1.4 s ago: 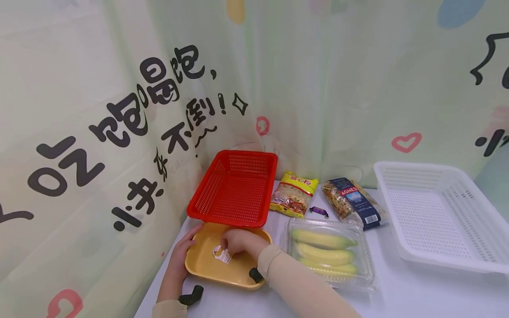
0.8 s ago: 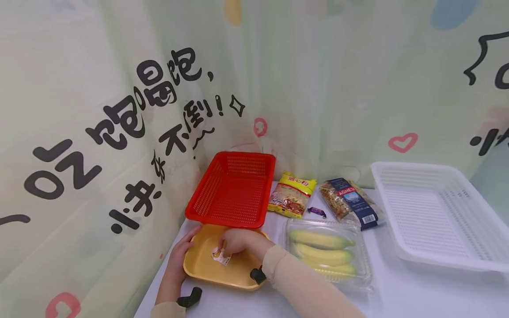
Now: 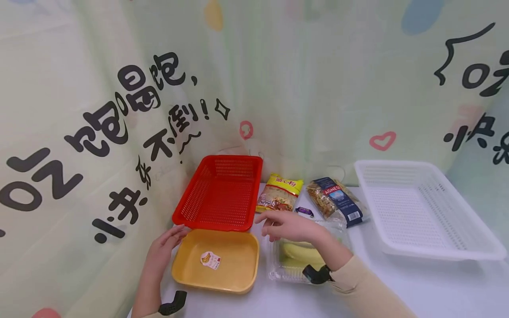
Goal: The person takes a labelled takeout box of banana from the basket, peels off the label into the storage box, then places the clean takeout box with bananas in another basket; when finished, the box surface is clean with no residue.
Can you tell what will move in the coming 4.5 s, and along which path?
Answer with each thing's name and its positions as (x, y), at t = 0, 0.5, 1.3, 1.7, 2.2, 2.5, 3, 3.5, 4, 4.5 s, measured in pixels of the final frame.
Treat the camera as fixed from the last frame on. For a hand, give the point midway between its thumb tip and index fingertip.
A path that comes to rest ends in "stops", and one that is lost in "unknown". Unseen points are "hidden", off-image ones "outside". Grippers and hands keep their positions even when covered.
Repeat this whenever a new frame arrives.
clear plastic takeout box of bananas: (306, 253) (306, 253) (306, 253) (306, 253) (306, 253) (314, 253) (313, 253) (313, 251) (312, 243) (309, 229)
left hand: (192, 226) (232, 225) (278, 223) (280, 222) (278, 224) (280, 227) (282, 230) (282, 228) (282, 220) (274, 210)
right hand: (266, 227) (313, 219) (346, 222) (349, 225) (350, 230) (350, 230) (348, 231) (348, 229) (349, 220) (351, 215)

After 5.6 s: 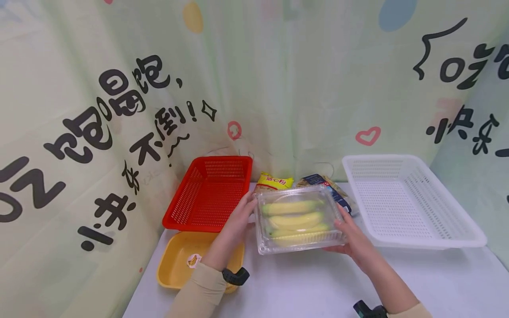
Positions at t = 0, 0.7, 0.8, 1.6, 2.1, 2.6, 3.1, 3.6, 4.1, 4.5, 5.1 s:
clear plastic takeout box of bananas: (297, 220) (297, 222) (297, 222) (296, 216) (294, 212) (295, 211) (297, 210) (295, 211) (289, 206) (274, 195) (248, 186)
left hand: (263, 193) (269, 194) (270, 194) (267, 199) (266, 204) (269, 208) (273, 209) (273, 201) (267, 196) (254, 189) (231, 181)
right hand: (339, 209) (339, 210) (339, 210) (349, 206) (337, 211) (326, 212) (328, 209) (328, 207) (319, 201) (305, 193) (278, 184)

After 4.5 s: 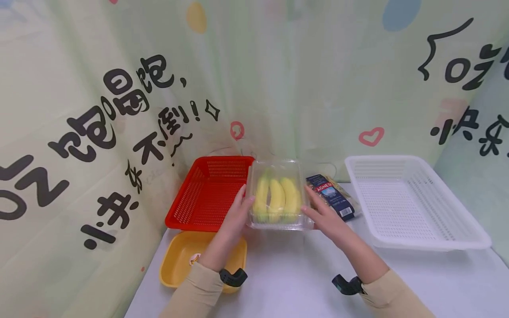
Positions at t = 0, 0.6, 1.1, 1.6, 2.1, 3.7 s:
clear plastic takeout box of bananas: (277, 195) (251, 186) (232, 184) (220, 184) (215, 188) (215, 196)
left hand: (257, 189) (234, 181) (219, 179) (209, 182) (205, 186) (207, 182)
right hand: (308, 194) (281, 185) (259, 181) (245, 181) (236, 184) (231, 194)

